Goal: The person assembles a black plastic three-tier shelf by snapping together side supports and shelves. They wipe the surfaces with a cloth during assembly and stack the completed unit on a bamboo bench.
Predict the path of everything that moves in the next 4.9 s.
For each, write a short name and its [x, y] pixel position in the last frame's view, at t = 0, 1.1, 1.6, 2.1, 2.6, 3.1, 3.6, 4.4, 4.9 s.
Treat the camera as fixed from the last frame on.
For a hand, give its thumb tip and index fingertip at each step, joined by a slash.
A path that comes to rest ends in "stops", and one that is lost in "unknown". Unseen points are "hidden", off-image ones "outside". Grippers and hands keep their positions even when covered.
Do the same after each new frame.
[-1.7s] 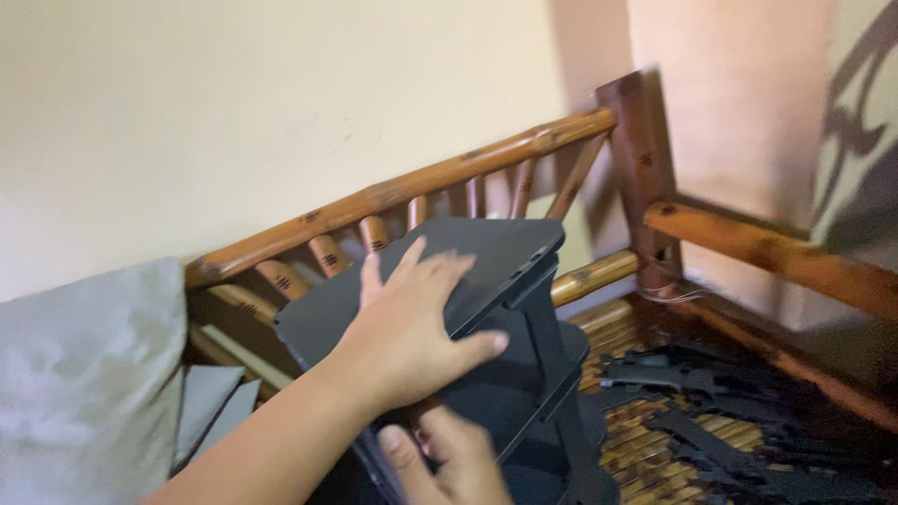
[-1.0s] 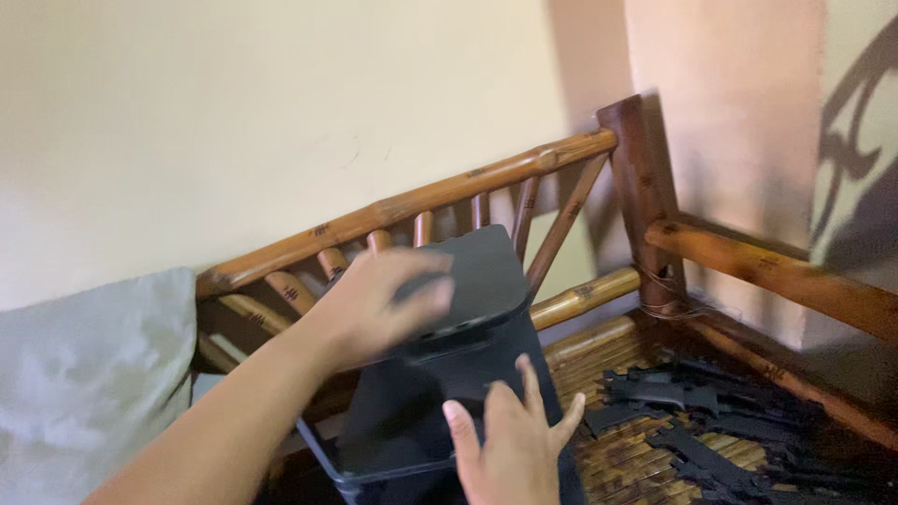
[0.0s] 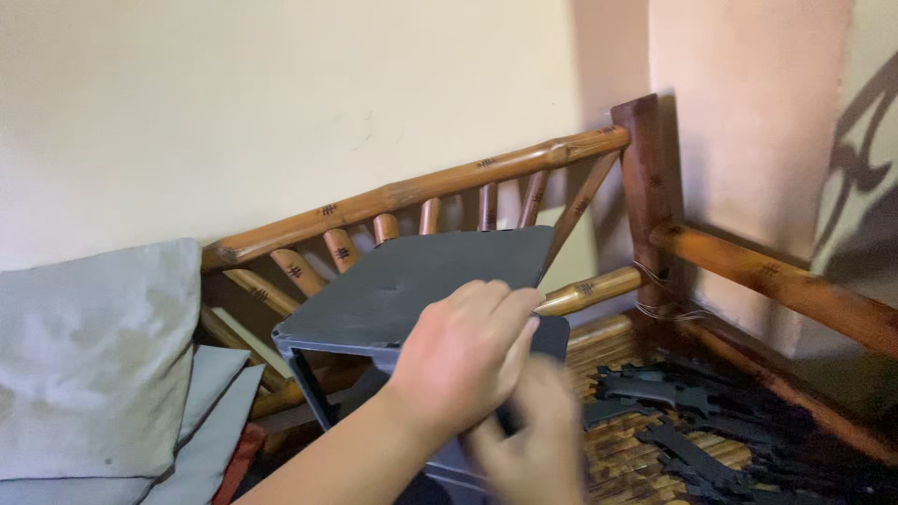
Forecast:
black plastic tiered shelf unit: [428, 376] [448, 394] [450, 383] stops
black pronged side support: hidden hidden hidden hidden outside [673, 460] outside outside outside
left hand: [531, 331]/[531, 309] [356, 369]/[365, 350] [327, 485]/[304, 457] outside outside/[436, 480] outside outside outside outside
right hand: [475, 406]/[491, 370] [472, 423]/[462, 430] outside/[467, 501] [701, 452]/[711, 467] outside/[746, 489] [685, 452]/[660, 415] outside [458, 496]/outside outside

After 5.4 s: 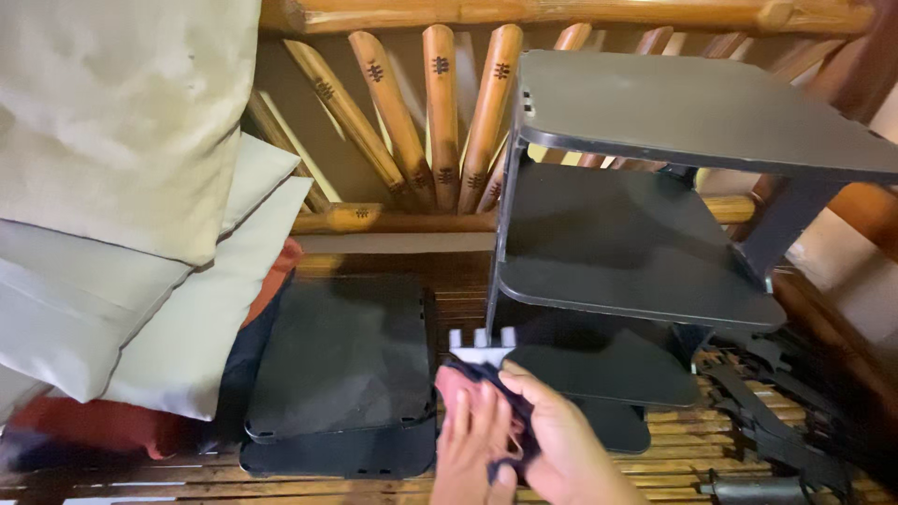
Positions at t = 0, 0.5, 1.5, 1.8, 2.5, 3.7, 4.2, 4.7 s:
black plastic tiered shelf unit: [634, 250] [634, 250] [634, 250] [634, 250] [648, 266] [637, 256] stops
black pronged side support: [484, 400] [528, 390] [523, 401] [572, 364] hidden outside outside outside
pink and navy cloth: [480, 414] [500, 450] [382, 429] hidden hidden hidden hidden hidden
left hand: [513, 465]/[501, 400] [555, 487]/[540, 460] [486, 423]/[483, 405] [521, 408]/[515, 403] [662, 198]/[713, 125] [682, 216]/[678, 153] stops
right hand: [508, 372]/[484, 367] [549, 356]/[523, 342] [532, 373]/[522, 370] [521, 375]/[546, 340] outside outside [860, 19]/[860, 44] [826, 53]/[848, 63]

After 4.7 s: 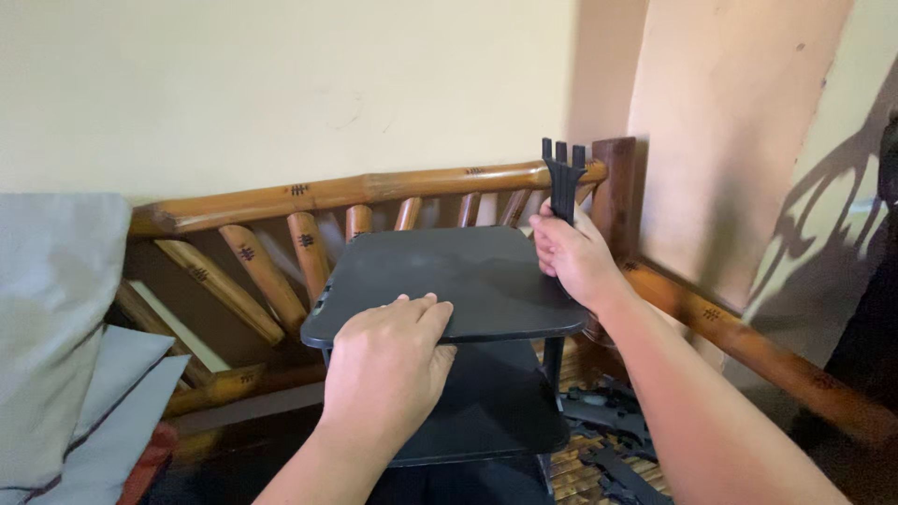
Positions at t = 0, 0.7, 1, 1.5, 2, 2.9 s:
black plastic tiered shelf unit: [446, 386] [440, 400] [459, 379] [459, 379] [432, 367] [398, 349]
black pronged side support: [563, 210] [590, 225] stops
left hand: [453, 355]/[443, 309] [446, 362]/[438, 319] [445, 388]/[434, 308] [476, 457]/[459, 414] [483, 420]/[450, 394] outside
right hand: [535, 220]/[551, 225] [630, 266]/[599, 257] [607, 383]/[598, 380] [640, 498]/[655, 487] [529, 476]/[544, 458] outside/[644, 481]

